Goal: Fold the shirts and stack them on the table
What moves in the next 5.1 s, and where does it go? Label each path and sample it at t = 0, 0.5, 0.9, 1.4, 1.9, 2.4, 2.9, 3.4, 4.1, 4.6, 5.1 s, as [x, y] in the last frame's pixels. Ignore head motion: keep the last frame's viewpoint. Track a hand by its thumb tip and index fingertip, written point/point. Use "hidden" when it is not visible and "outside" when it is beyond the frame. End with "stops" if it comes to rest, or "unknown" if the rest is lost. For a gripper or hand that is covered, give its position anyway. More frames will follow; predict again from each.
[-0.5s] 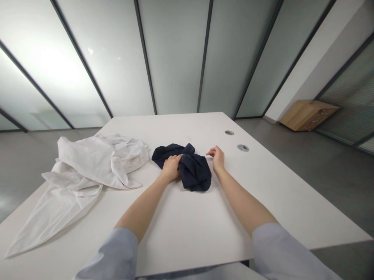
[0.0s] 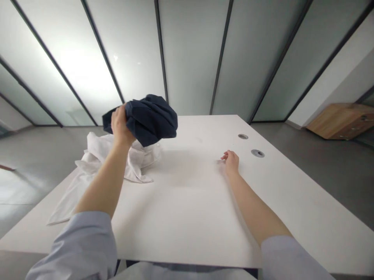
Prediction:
navy short-sleeved shirt: [145, 120] [127, 135] [114, 146] stops
right hand: [227, 150]/[224, 154] [224, 151]/[222, 155] [223, 151]/[221, 156] [223, 151]/[221, 154] [220, 155]/[219, 159] [211, 161]/[211, 155] [211, 162]/[209, 158] [210, 162]/[208, 161] [199, 169]/[204, 157] [199, 168]/[204, 158] unknown

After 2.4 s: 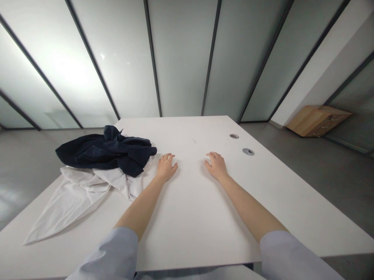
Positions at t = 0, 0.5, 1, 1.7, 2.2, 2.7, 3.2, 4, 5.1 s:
left hand: [175, 164]/[175, 157] [175, 166]/[175, 160] [176, 166]/[177, 160] [184, 170]/[178, 159] [186, 168]/[178, 158] unknown
right hand: [206, 161]/[206, 155] [206, 162]/[204, 159] [205, 162]/[203, 161] [195, 170]/[199, 158] [195, 169]/[199, 158] unknown

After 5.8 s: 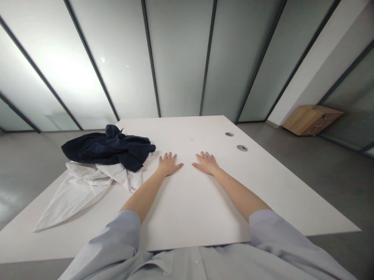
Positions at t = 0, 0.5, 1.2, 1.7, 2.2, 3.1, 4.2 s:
navy short-sleeved shirt: [110, 149] [110, 149] [110, 149] [110, 149] [110, 148] [190, 153] [198, 156]
right hand: [192, 164]/[197, 155] [193, 163]/[197, 155] [193, 163]/[196, 155] [197, 162]/[197, 157] [197, 162]/[197, 157] [224, 148]/[222, 144] [207, 155]/[213, 153]

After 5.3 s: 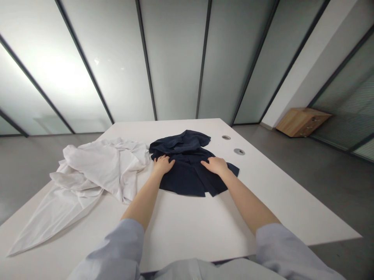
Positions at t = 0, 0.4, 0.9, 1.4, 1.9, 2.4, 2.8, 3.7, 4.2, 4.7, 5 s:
navy short-sleeved shirt: [188, 163] [191, 171] [188, 170] [186, 171] [186, 172] [189, 176] [190, 184] [189, 191] [185, 191] [185, 186] [187, 188]
left hand: [174, 161]/[170, 159] [181, 165]/[174, 169] [173, 161]/[166, 159] [183, 165]/[180, 157] [183, 165]/[179, 157] [185, 168]/[180, 160] [184, 166]/[177, 161] [175, 161]/[167, 156] [178, 150]/[175, 148] [177, 140]/[173, 134] [177, 157]/[173, 152]
right hand: [202, 161]/[207, 163] [200, 163]/[199, 157] [202, 161]/[202, 157] [201, 156]/[203, 155] [199, 161]/[199, 156] [210, 160]/[212, 155] [199, 162]/[203, 156] [198, 162]/[203, 158] [191, 148]/[189, 145] [193, 135]/[192, 132] [191, 160]/[193, 153]

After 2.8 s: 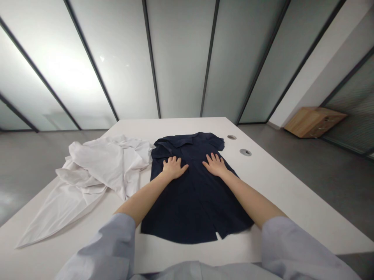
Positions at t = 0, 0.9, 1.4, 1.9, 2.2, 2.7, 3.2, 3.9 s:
navy short-sleeved shirt: [193, 184] [191, 192] [188, 192] [188, 188] [190, 189] [190, 190] [190, 190] [189, 186]
left hand: [188, 166]/[180, 160] [178, 161]/[170, 155] [181, 149]/[178, 147] [181, 139]/[176, 133] [181, 156]/[176, 151] [183, 160]/[181, 154] [179, 159]/[174, 153] [176, 158]/[174, 154]
right hand: [203, 163]/[207, 156] [202, 162]/[207, 158] [195, 148]/[192, 145] [197, 134]/[196, 131] [195, 159]/[197, 153] [202, 161]/[204, 155] [202, 160]/[204, 154] [205, 156]/[204, 153]

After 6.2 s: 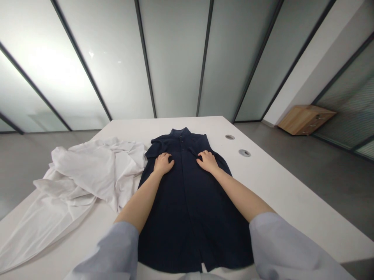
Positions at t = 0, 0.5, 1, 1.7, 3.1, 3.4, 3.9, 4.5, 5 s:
navy short-sleeved shirt: [187, 191] [185, 191] [182, 191] [186, 191] [188, 192] [188, 193] [188, 201] [188, 204] [187, 204]
left hand: [172, 160]/[171, 156] [157, 153]/[154, 149] [136, 139]/[135, 138] [175, 160]/[173, 153] [175, 159]/[171, 150] [176, 159]/[169, 152] [170, 158]/[170, 154] [168, 159]/[165, 158] [169, 153]/[168, 151]
right hand: [198, 159]/[197, 156] [198, 159]/[197, 157] [198, 159]/[197, 157] [197, 159]/[197, 153] [197, 156]/[199, 152] [196, 158]/[201, 152] [200, 157]/[197, 156] [201, 160]/[198, 157] [199, 151]/[197, 147]

